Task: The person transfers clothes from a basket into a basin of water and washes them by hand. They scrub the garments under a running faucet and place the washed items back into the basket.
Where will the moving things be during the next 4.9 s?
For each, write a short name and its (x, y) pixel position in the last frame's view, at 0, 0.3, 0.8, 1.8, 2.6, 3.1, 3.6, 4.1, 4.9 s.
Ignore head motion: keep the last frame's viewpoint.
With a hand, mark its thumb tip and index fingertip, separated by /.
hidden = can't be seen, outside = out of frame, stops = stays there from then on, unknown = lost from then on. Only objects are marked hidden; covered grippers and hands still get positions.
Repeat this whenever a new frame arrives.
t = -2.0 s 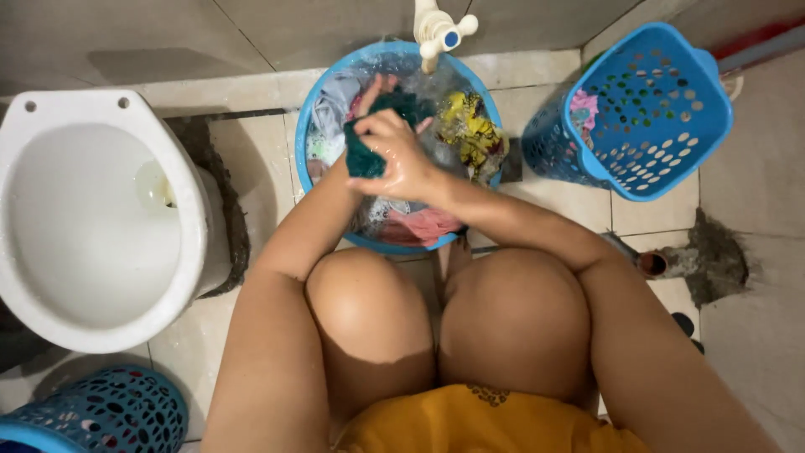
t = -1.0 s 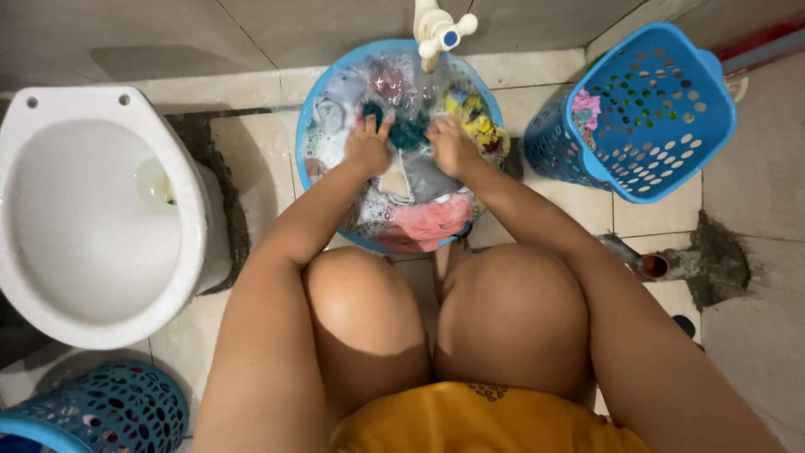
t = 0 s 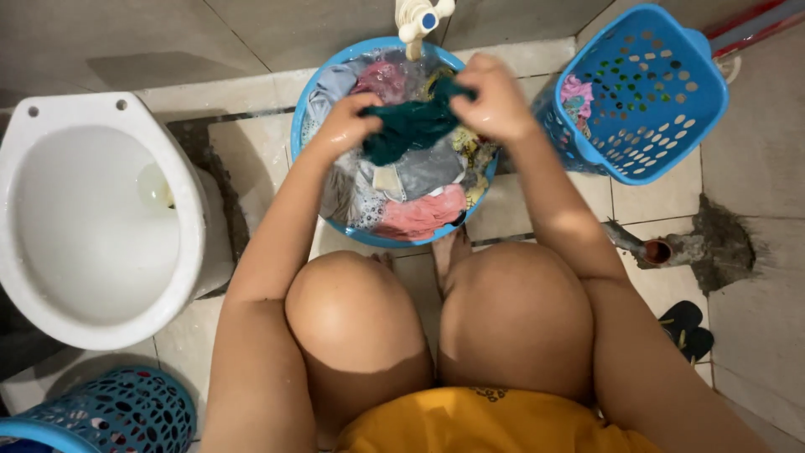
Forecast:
dark green garment: (410, 126) (401, 138) (418, 121) (403, 115) (418, 129) (392, 98) (386, 113) (384, 123) (493, 103)
left hand: (375, 122)/(380, 115) (385, 147)/(386, 132) (422, 144)/(422, 135) (379, 86)/(382, 84) (420, 119)/(416, 115) (363, 67)/(369, 61) (375, 77)/(376, 80) (386, 105)/(402, 115) (438, 117)/(445, 118)
right hand: (454, 104)/(457, 98) (415, 157)/(417, 140) (431, 140)/(429, 108) (424, 90)/(448, 69) (418, 161)/(436, 99) (422, 97)/(413, 91) (422, 151)/(401, 115) (376, 137)/(395, 141) (523, 84)/(528, 94)

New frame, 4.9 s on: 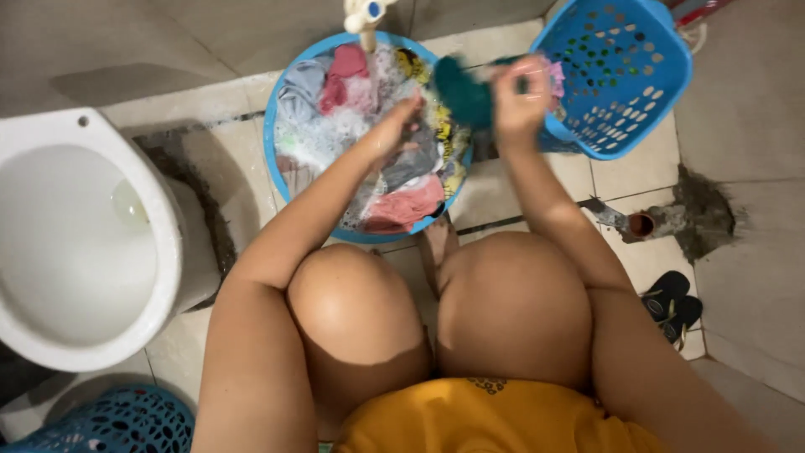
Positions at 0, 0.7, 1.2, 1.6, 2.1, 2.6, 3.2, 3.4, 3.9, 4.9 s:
dark green garment: (468, 93) (541, 57) stops
gray garment with white trim: (407, 161) (375, 129) (361, 81) (390, 99) (388, 114) (348, 100) (390, 77) (383, 71) (367, 53) (394, 104)
left hand: (419, 111)/(427, 111) (355, 127)/(350, 118) (347, 42)/(357, 35) (372, 113)/(365, 93) (381, 110)/(379, 110) (350, 75)/(389, 67) (391, 66)/(395, 73) (375, 72)/(383, 64) (360, 46)/(381, 39) (385, 105)/(366, 84)
right hand: (500, 70)/(506, 79) (400, 127)/(399, 96) (393, 80)/(383, 61) (398, 90)/(402, 76) (404, 112)/(406, 95) (359, 119)/(343, 79) (407, 49)/(403, 31) (401, 47)/(397, 32) (355, 72)/(376, 64) (412, 99)/(416, 81)

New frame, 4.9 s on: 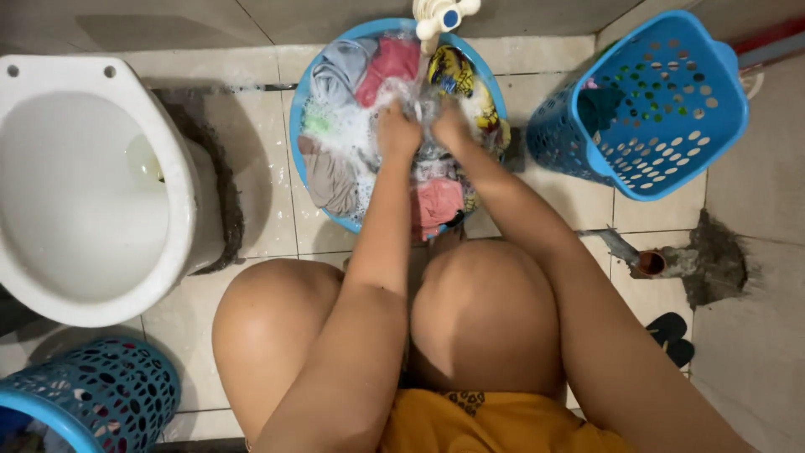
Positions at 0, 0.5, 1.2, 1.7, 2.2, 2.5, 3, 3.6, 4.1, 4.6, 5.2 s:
gray garment with white trim: (424, 120) (427, 93) (477, 103) (468, 84) (534, 97) (611, 97) stops
mauve-gray garment: hidden hidden hidden hidden hidden hidden hidden (421, 96) (413, 114) (423, 106) (403, 87)
left hand: (413, 118)/(398, 93) (392, 51)/(420, 53) (498, 105)/(489, 79) (472, 72)/(467, 54) (487, 112)/(484, 54) (516, 118)/(519, 106) (484, 115)/(485, 99) (407, 89)/(422, 64) (397, 134)/(395, 107) (420, 117)/(392, 98) (395, 64)/(416, 67)
right hand: (438, 114)/(445, 96) (447, 76)/(429, 67) (447, 145)/(437, 121) (430, 118)/(450, 89) (489, 130)/(488, 94) (564, 109)/(579, 82) (593, 98)/(641, 84) (432, 131)/(424, 95) (432, 123)/(425, 93) (439, 119)/(450, 85) (385, 113)/(400, 95)

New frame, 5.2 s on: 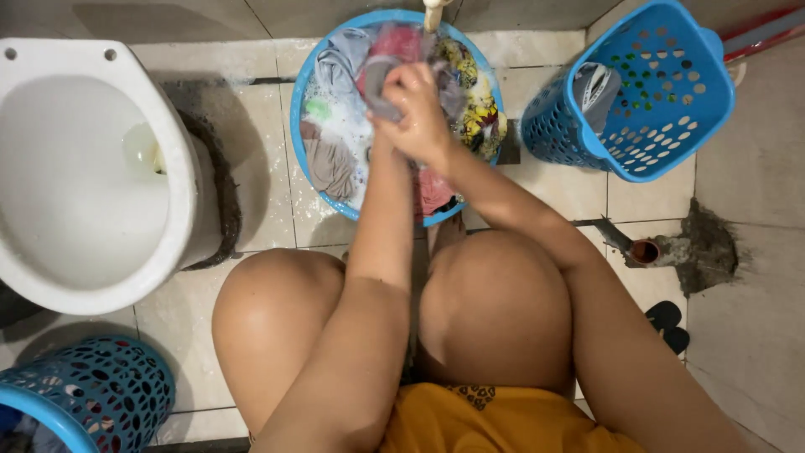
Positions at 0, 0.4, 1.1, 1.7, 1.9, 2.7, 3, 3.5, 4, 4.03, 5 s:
mauve-gray garment: (392, 88) (413, 69) (422, 127) (419, 77) (411, 77) (419, 106) (431, 87) (427, 77) (477, 72) (483, 73) (604, 138)
salmon pink garment: (434, 190) (434, 190) (434, 190) (434, 190) (434, 190) (434, 190) (434, 190) (434, 190) (434, 190) (434, 190) (405, 198)
left hand: (384, 64)/(405, 68) (393, 65)/(411, 59) (407, 115)/(394, 118) (389, 57)/(384, 68) (377, 49)/(406, 49) (395, 70)/(400, 65) (411, 57)/(400, 54) (426, 56)/(422, 66) (468, 63)/(468, 65) (473, 63)/(474, 67) (410, 175)/(399, 168)
right hand: (374, 114)/(388, 96) (395, 72)/(402, 68) (433, 138)/(435, 132) (409, 94)/(418, 66) (419, 92)/(423, 58) (433, 61)/(420, 60) (462, 51)/(458, 55) (435, 51)/(424, 48) (485, 60)/(481, 71) (492, 61)/(488, 73) (512, 97)/(519, 82)

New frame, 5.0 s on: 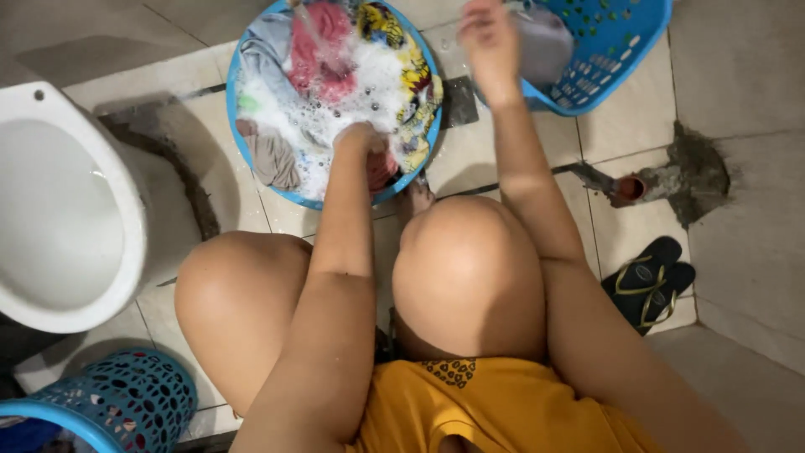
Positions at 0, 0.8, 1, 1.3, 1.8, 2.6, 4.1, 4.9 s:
black garment: hidden (386, 90) (404, 115) (385, 75) (398, 48) (378, 99) (387, 94) (343, 50)
salmon pink garment: (380, 166) (339, 129) (360, 156) (369, 166) stops
left hand: (383, 141)/(371, 136) (331, 77)/(336, 80) (369, 106)/(368, 110) (377, 125)/(370, 129) (371, 67)/(369, 59) (369, 73)/(358, 76) (362, 67)/(357, 69) (303, 28)/(340, 25)
right hand: (464, 33)/(467, 15) (382, 115)/(394, 112) (389, 100)/(405, 103) (385, 58)/(388, 66) outside (387, 98)/(382, 67) (395, 104)/(399, 88) (353, 72)/(358, 36)

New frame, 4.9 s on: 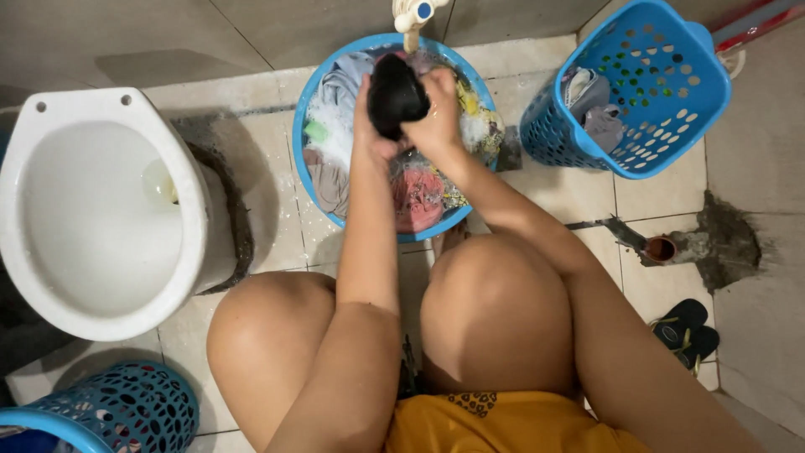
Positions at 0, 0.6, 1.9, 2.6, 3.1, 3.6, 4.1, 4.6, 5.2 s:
black garment: (396, 96) (430, 97) (444, 97) (551, 103) (602, 114) stops
gray patterned garment: hidden hidden (377, 167) (377, 167) (377, 167) (400, 155) (410, 132) (412, 140) (401, 71)
left hand: (365, 73)/(398, 75) (431, 82)/(416, 68) (441, 78)/(435, 91) (560, 77)/(550, 81) (535, 104)/(531, 92) (391, 153)/(384, 136) (404, 98)/(412, 102) (378, 126)/(375, 119) (369, 59)/(386, 51)
right hand: (405, 116)/(414, 86) (454, 69)/(420, 77) (450, 67)/(442, 78) (590, 86)/(588, 83) (573, 87)/(575, 79) (411, 164)/(401, 143) (417, 135)/(414, 105) (431, 129)/(430, 116) (411, 91)/(408, 67)

